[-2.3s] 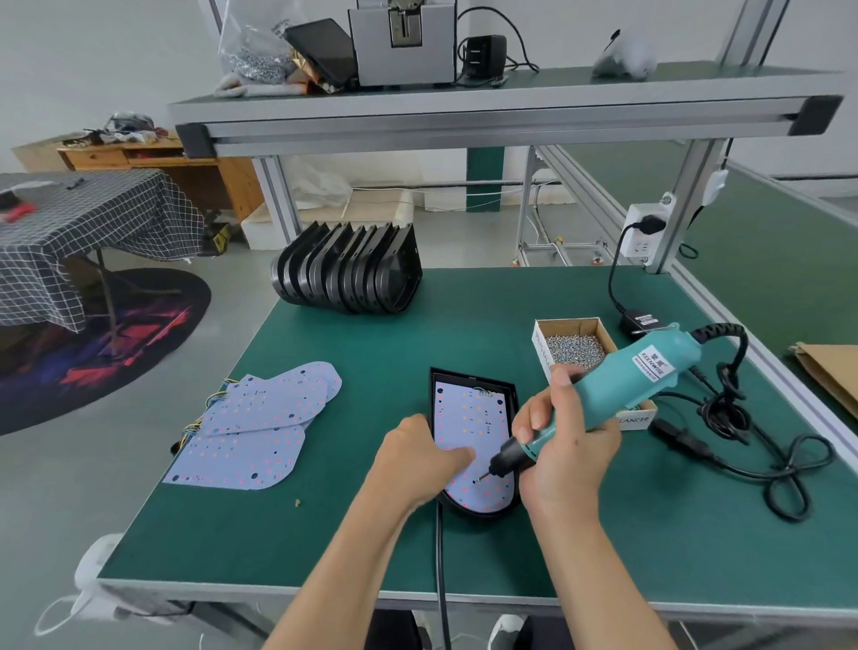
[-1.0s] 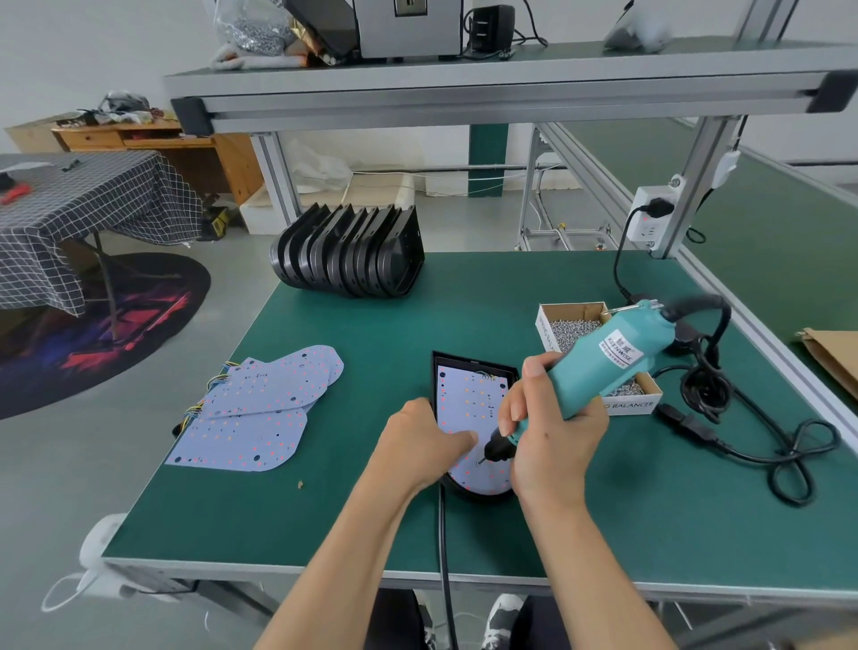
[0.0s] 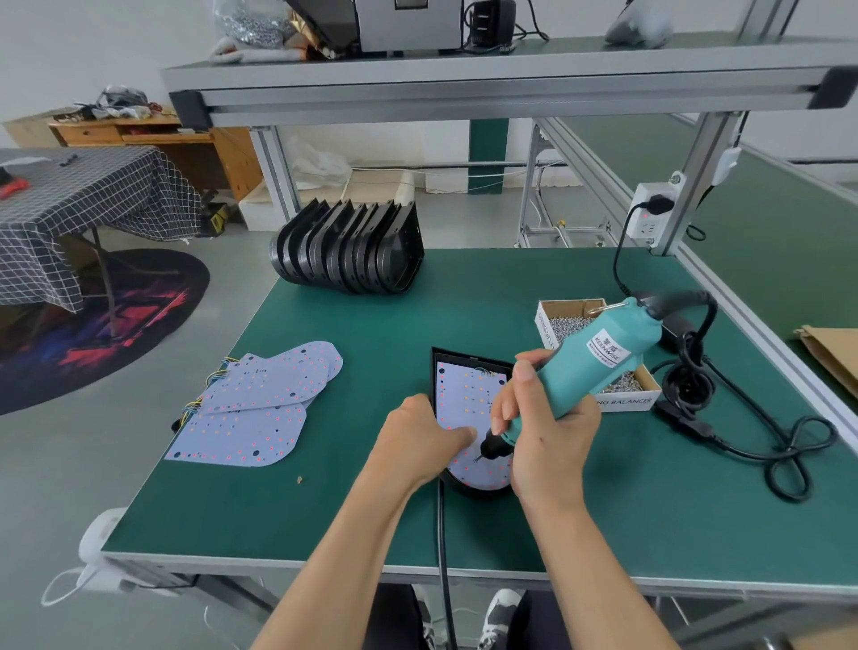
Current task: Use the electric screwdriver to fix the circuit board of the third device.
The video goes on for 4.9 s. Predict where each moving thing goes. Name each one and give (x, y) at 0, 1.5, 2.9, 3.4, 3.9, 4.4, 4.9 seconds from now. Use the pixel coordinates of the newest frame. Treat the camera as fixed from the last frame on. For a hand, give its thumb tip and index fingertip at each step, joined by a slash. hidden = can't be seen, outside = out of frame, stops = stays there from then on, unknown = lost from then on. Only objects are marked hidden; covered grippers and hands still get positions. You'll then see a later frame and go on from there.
teal electric screwdriver: (579, 370) (736, 395) (782, 391) (735, 342) (726, 346) (725, 352) (700, 359)
left hand: (466, 429)/(441, 432) (471, 352)/(445, 356) (558, 369)/(557, 367) (506, 376)/(513, 408) (503, 373)/(507, 411) (493, 382)/(505, 423) (487, 384)/(494, 418)
right hand: (520, 362)/(516, 371) (700, 360)/(686, 339) (776, 342)/(748, 335) (734, 288)/(706, 289) (724, 293)/(691, 295) (720, 300)/(687, 300) (696, 311)/(665, 312)

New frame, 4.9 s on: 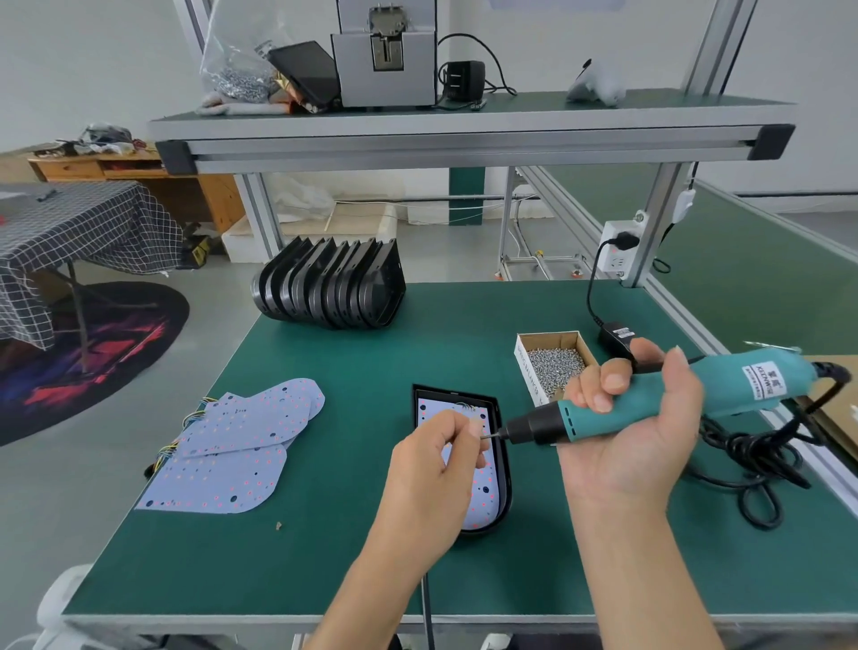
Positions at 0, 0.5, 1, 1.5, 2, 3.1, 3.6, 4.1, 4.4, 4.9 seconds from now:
teal electric screwdriver: (664, 397) (617, 371) (565, 359) (540, 353) (532, 349) (514, 333) (506, 332) (505, 335) (509, 333) (690, 409)
black casing with fitted circuit board and cable: (469, 460) (469, 460) (460, 457) (456, 456) (453, 454) (450, 454) (448, 453) (447, 453) (449, 453) (471, 445)
left hand: (467, 423)/(475, 457) (421, 418)/(395, 412) (437, 433)/(419, 446) (438, 429)/(416, 444) (436, 430)/(412, 441) (432, 430)/(412, 442) (433, 431)/(412, 443) (432, 432)/(411, 444) (434, 432)/(415, 445) (432, 380)/(410, 402)
right hand: (657, 350)/(629, 352) (608, 332)/(586, 337) (547, 330)/(531, 334) (516, 326)/(504, 331) (505, 322)/(494, 328) (478, 311)/(475, 329) (470, 312)/(470, 329) (469, 313)/(470, 329) (478, 307)/(470, 316) (691, 360)/(667, 365)

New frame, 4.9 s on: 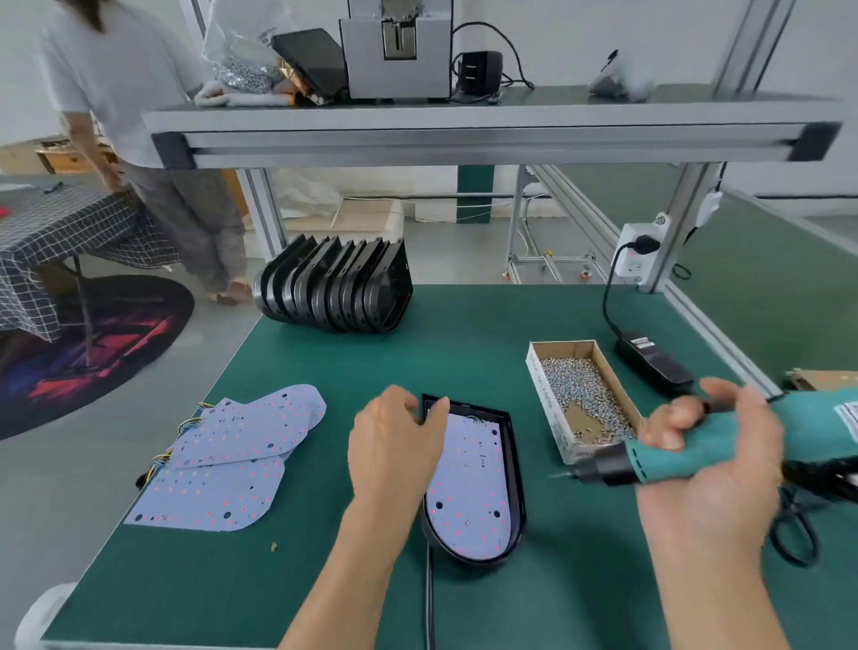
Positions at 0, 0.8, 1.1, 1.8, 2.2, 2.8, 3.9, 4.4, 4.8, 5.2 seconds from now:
teal electric screwdriver: (731, 440) (823, 512) (811, 515) (765, 451) (754, 429) (738, 429) (628, 384) (617, 381) (612, 379) (605, 372)
left hand: (440, 393)/(416, 416) (581, 415)/(588, 422) (582, 410)/(582, 418) (516, 437)/(522, 462) (512, 438)/(529, 476) (504, 440)/(524, 481) (450, 452)/(420, 460) (451, 449)/(421, 454) stops
right hand: (732, 384)/(705, 390) (800, 453)/(766, 457) (784, 454)/(755, 459) (757, 390)/(724, 398) (739, 368)/(704, 378) (717, 374)/(686, 384) (599, 347)/(593, 362) (590, 346)/(587, 363) (586, 347)/(584, 362) (573, 340)/(567, 360)

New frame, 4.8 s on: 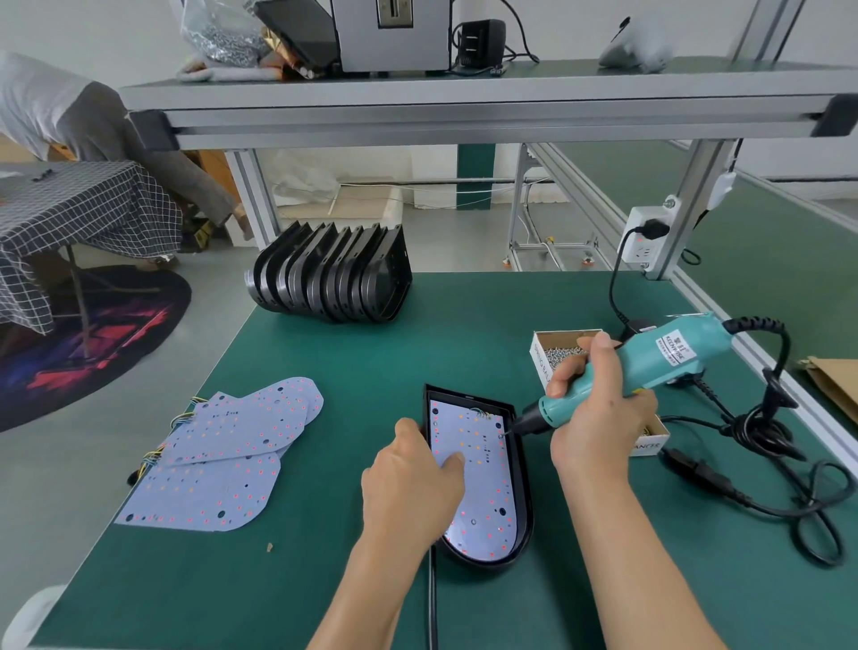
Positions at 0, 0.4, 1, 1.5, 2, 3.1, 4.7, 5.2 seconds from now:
teal electric screwdriver: (623, 371) (617, 364) (613, 365) (610, 364) (613, 364) (598, 463) (540, 498) (540, 498)
black casing with fitted circuit board and cable: (479, 474) (478, 474) (478, 473) (477, 474) (477, 473) (448, 463) hidden (517, 623)
left hand: (454, 443)/(423, 448) (455, 443)/(426, 449) (455, 442)/(425, 450) (452, 443)/(424, 453) (454, 443)/(426, 450) (420, 442)/(413, 443) unknown
right hand: (596, 338)/(593, 353) (583, 330)/(576, 352) (580, 334)/(570, 357) (573, 335)/(566, 357) (576, 336)/(571, 357) (567, 456)/(573, 464) unknown

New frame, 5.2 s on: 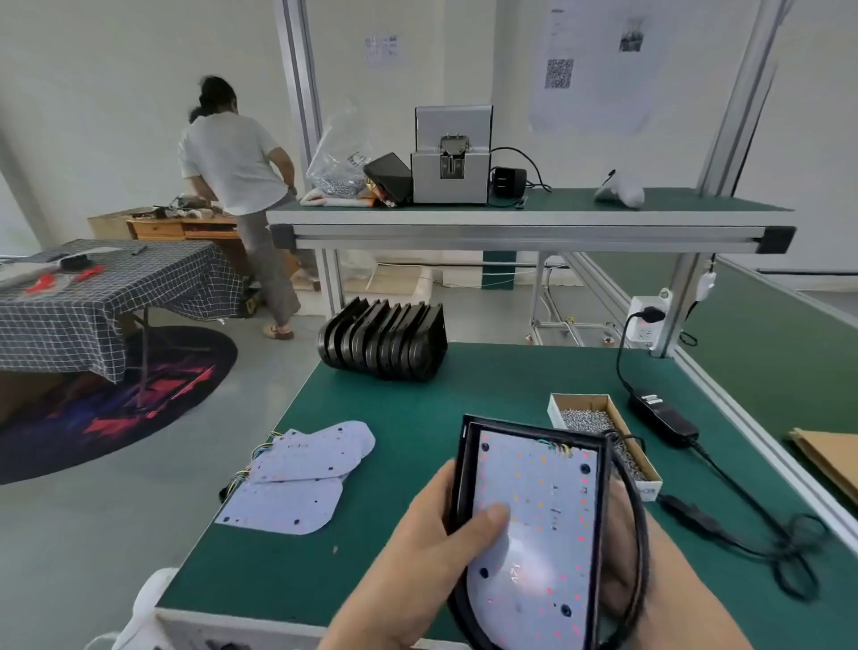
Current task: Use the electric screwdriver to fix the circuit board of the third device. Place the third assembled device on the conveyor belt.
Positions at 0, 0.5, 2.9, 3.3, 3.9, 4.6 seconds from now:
black casing with fitted circuit board and cable: (531, 536) (528, 479) hidden hidden outside hidden
left hand: (506, 501)/(505, 466) (506, 456)/(502, 434) unknown

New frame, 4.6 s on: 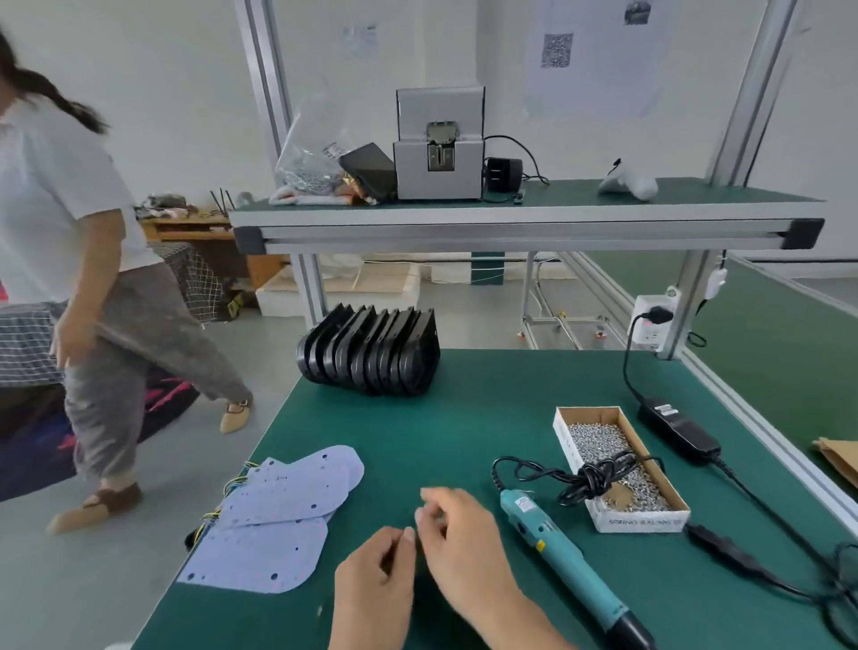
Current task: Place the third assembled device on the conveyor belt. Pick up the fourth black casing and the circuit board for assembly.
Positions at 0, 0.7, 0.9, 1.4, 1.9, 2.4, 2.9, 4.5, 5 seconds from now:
empty black plastic casing: (420, 352) (424, 348) (440, 348) (450, 502) (449, 537) (425, 540) stops
white circuit board with black cable: (286, 492) (286, 492) (286, 492) (286, 492) (286, 492) (280, 497) (294, 486) (236, 389) hidden
left hand: (408, 534)/(415, 566) (410, 533)/(420, 561) (409, 534)/(416, 568) (386, 516)/(389, 572) (400, 531)/(402, 534) (254, 555)/(257, 532) (271, 558)/(272, 513) (274, 548)/(259, 538) unknown
right hand: (420, 509)/(416, 491) (415, 376)/(411, 379) (435, 367)/(435, 378) (450, 603)/(454, 594) (433, 614)/(441, 608) (264, 487)/(259, 502) (243, 473)/(247, 468) (177, 314)/(185, 334) unknown

